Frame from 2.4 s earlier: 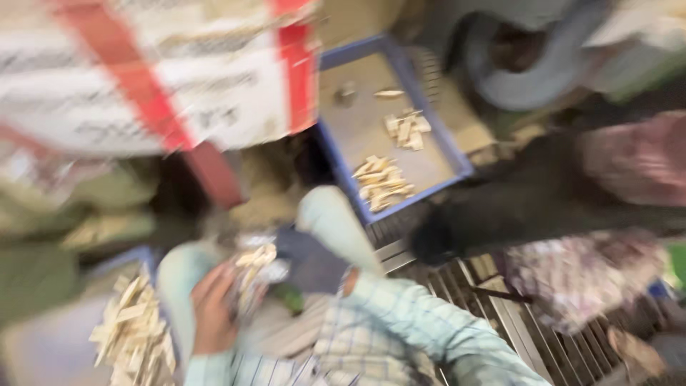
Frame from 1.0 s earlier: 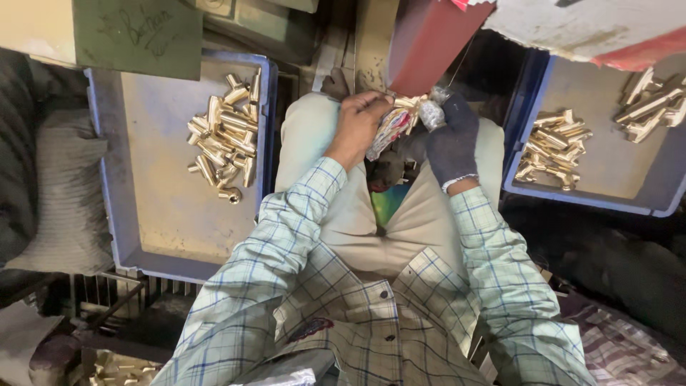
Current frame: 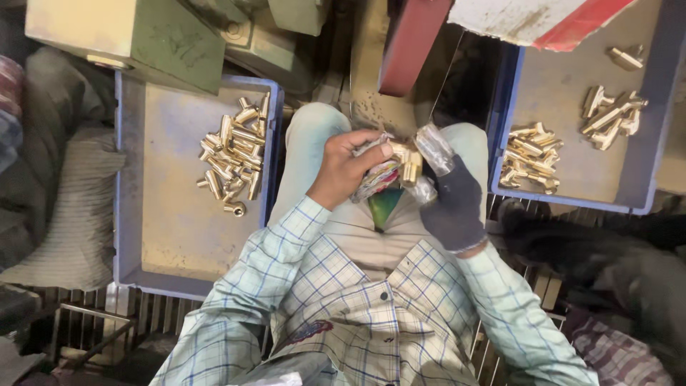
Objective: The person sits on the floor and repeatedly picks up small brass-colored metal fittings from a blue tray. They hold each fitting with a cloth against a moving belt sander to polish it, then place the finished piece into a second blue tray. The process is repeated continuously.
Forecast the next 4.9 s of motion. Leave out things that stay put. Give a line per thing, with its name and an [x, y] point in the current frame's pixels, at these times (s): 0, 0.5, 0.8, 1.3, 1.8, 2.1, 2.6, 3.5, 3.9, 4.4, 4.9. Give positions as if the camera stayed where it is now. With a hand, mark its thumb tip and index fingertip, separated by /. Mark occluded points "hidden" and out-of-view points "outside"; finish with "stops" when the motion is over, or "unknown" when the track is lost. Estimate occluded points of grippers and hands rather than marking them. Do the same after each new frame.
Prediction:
brass T-shaped fitting: [408, 160] [402, 99] [402, 94] [392, 98] [398, 97] [418, 134] hidden hidden hidden hidden hidden
brass T-shaped fitting: hidden hidden hidden hidden hidden hidden hidden [566, 133] [531, 166] [412, 162] [397, 98]
crumpled multicolored cloth: [377, 177] [381, 125] [380, 122] [375, 121] [379, 119] [385, 146] [255, 143] [270, 115] [341, 129] [376, 190] [377, 128]
left hand: [386, 148]/[391, 145] [379, 96]/[383, 105] [379, 93]/[384, 104] [375, 93]/[383, 100] [381, 89]/[384, 98] [404, 150]/[397, 127] [256, 134]/[250, 132] [248, 88]/[264, 91] [314, 116]/[335, 111] [376, 153]/[390, 154] [377, 100]/[381, 104]
right hand: [418, 172]/[425, 135] [414, 108]/[417, 83] [401, 112]/[410, 90] [411, 98]/[413, 79] [420, 83]/[412, 97] [435, 136]/[433, 106] [532, 138]/[548, 121] [552, 131]/[571, 126] [568, 157]/[535, 140] [401, 176]/[422, 134] [409, 106]/[413, 88]

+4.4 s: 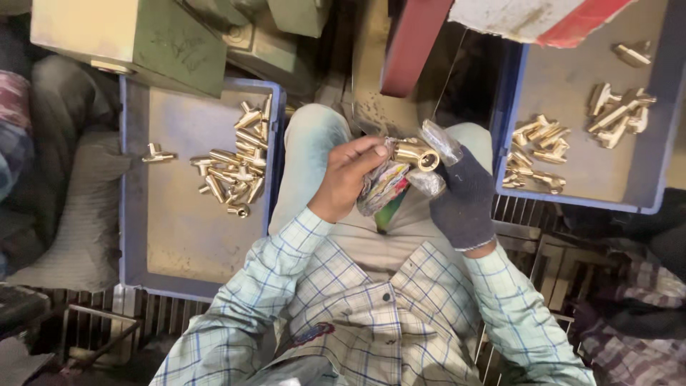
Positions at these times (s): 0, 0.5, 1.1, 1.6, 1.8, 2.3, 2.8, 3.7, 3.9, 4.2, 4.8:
brass T-shaped fitting: [418, 155] [401, 95] [401, 102] [409, 122] [413, 151] [404, 99] [394, 97] [396, 151] [417, 167] [396, 171] [240, 146]
crumpled multicolored cloth: [383, 186] [382, 126] [380, 122] [377, 143] [380, 163] [382, 126] [377, 124] [379, 182] [352, 174] [362, 189] [245, 176]
left hand: [382, 148]/[396, 149] [382, 98]/[386, 102] [381, 94]/[386, 98] [386, 119]/[384, 110] [387, 145]/[389, 131] [381, 96]/[386, 101] [377, 95]/[384, 99] [377, 157]/[380, 150] [348, 155]/[359, 151] [374, 165]/[377, 158] [225, 155]/[231, 155]
right hand: [408, 169]/[429, 127] [414, 102]/[418, 84] [421, 86]/[418, 86] [425, 108]/[420, 105] [425, 161]/[425, 125] [407, 105]/[415, 85] [410, 97]/[417, 80] [421, 143]/[404, 136] [437, 165]/[409, 161] [399, 183]/[390, 196] [405, 140]/[384, 145]

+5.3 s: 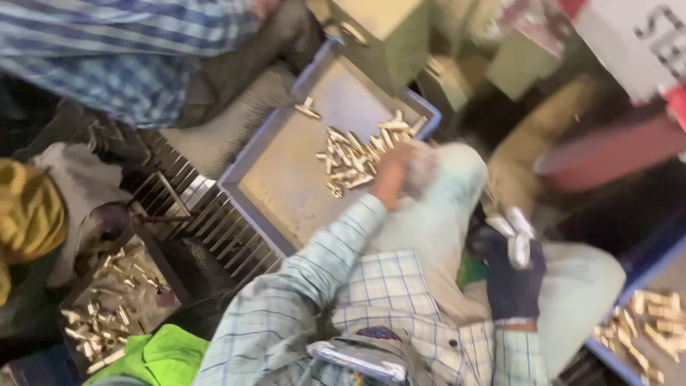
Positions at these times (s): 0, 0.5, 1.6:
crumpled multicolored cloth: [422, 168] [550, 247] [511, 239]
smartphone in plastic cover: [357, 361] [357, 361] [394, 349]
left hand: [404, 156]/[412, 156] [533, 272]/[532, 255] [366, 254]/[404, 244]
right hand: [508, 237]/[510, 214] [522, 274]/[547, 258] [461, 199]/[462, 189]

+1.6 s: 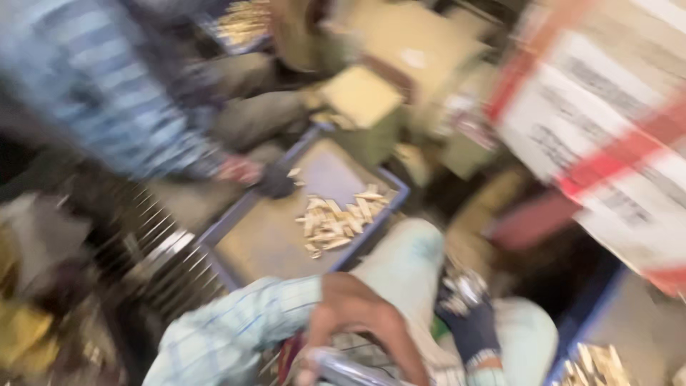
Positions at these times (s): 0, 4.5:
crumpled multicolored cloth: [463, 289] [446, 277]
smartphone in plastic cover: [352, 371] [361, 200]
left hand: [329, 298]/[362, 288] [346, 200]/[349, 198]
right hand: [416, 256]/[417, 248] [452, 277]/[447, 266]

